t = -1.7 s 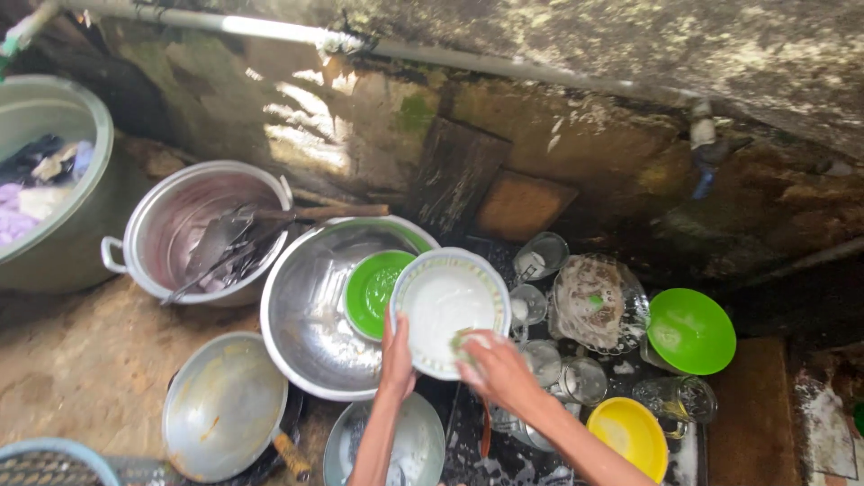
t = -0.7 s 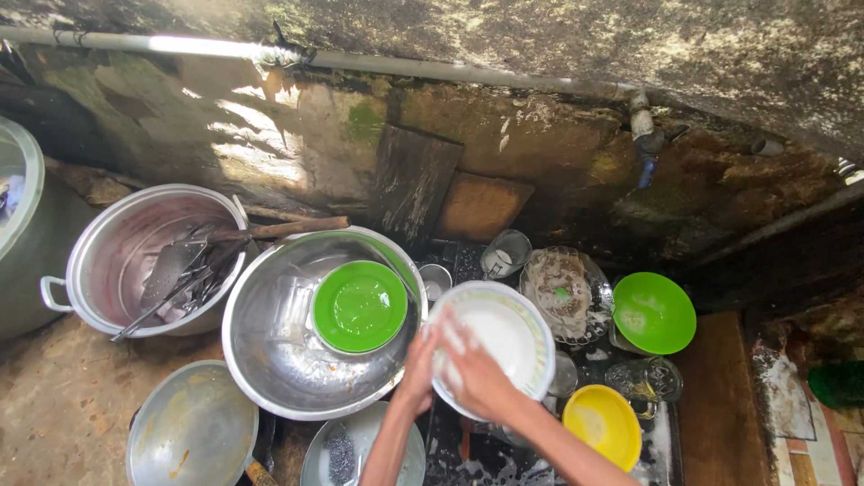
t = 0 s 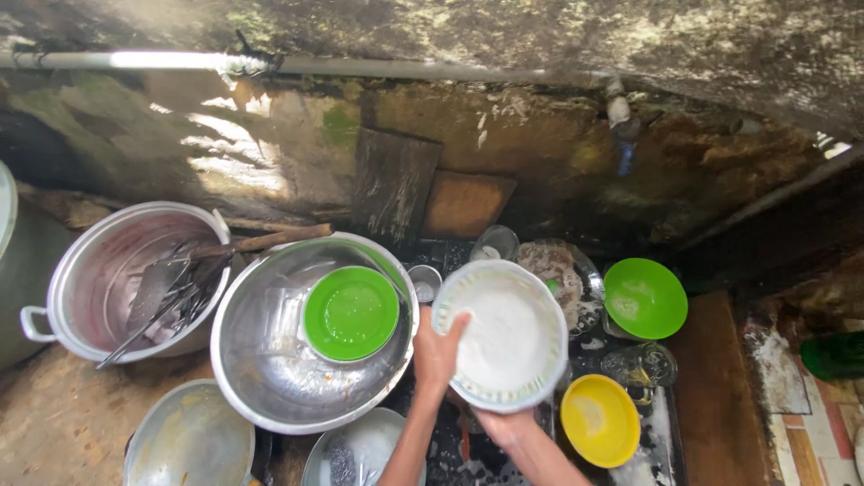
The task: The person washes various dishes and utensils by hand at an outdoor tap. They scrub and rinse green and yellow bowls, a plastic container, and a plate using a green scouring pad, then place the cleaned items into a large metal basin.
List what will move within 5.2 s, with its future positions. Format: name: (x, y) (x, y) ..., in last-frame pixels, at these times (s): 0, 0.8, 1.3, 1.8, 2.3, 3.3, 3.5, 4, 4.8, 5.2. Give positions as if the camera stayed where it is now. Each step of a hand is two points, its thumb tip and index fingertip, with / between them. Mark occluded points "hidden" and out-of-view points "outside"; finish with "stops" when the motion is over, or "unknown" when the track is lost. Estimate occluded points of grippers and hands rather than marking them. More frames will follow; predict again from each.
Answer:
white bowl with patterned rim: (499, 335) (514, 377) (573, 317) (575, 287) (568, 284) stops
green plastic plate: (351, 313) (351, 313) (351, 313) (351, 313) (356, 313) (311, 335) (373, 348) (429, 356) (432, 335) (442, 333)
green scouring pad: (511, 340) (563, 311) (613, 307) (645, 305) (624, 302) (386, 439) (410, 318) (370, 351) (390, 384) (403, 381)
left hand: (465, 321)/(447, 323) (506, 345)/(490, 336) (537, 302)/(519, 284) (408, 296)/(395, 284) (339, 341)/(315, 344) (290, 373)/(258, 358) (319, 369)/(311, 350) (350, 353)/(361, 342) (373, 339)/(380, 321) (386, 336)/(391, 320)
right hand: (509, 362)/(485, 344) (571, 311)/(540, 286) (629, 303)/(616, 304) (602, 296)/(625, 298) (604, 298)/(619, 295) (388, 441)/(379, 446) (398, 336)/(398, 310) (376, 358)/(368, 321) (394, 376)/(381, 338) (410, 379)/(399, 341)

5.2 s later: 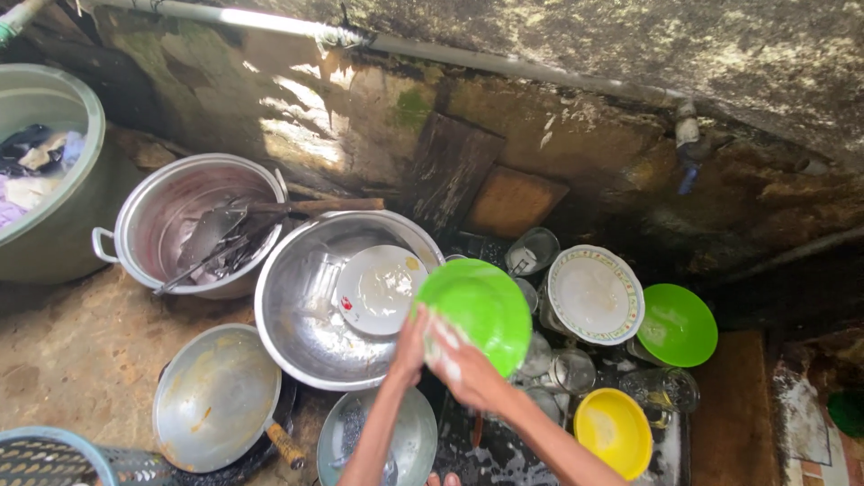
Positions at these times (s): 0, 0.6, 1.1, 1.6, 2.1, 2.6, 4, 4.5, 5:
green plastic plate: (474, 317) (465, 331) (495, 282) (533, 283) (580, 337) (606, 279) (593, 284) stops
white plate with yellow motif: (381, 289) (381, 289) (381, 289) (381, 289) (381, 289) (381, 289) (394, 277) (461, 304) (446, 316)
green scouring pad: (433, 354) (503, 315) (518, 353) (562, 350) (648, 341) (538, 391) (404, 423) (424, 389) (447, 350)
left hand: (425, 308)/(427, 297) (417, 312)/(410, 309) (465, 283)/(446, 285) (502, 278)/(478, 274) (558, 309)/(540, 297) (554, 276)/(550, 272) (374, 300)/(368, 301) (402, 307)/(392, 294) (395, 312)/(387, 306)
right hand: (441, 353)/(434, 316) (505, 326)/(493, 309) (544, 324)/(521, 307) (589, 317)/(572, 292) (651, 330)/(640, 302) (558, 371)/(529, 362) (405, 428)/(398, 424) (409, 323)/(408, 287) (447, 351)/(435, 322)

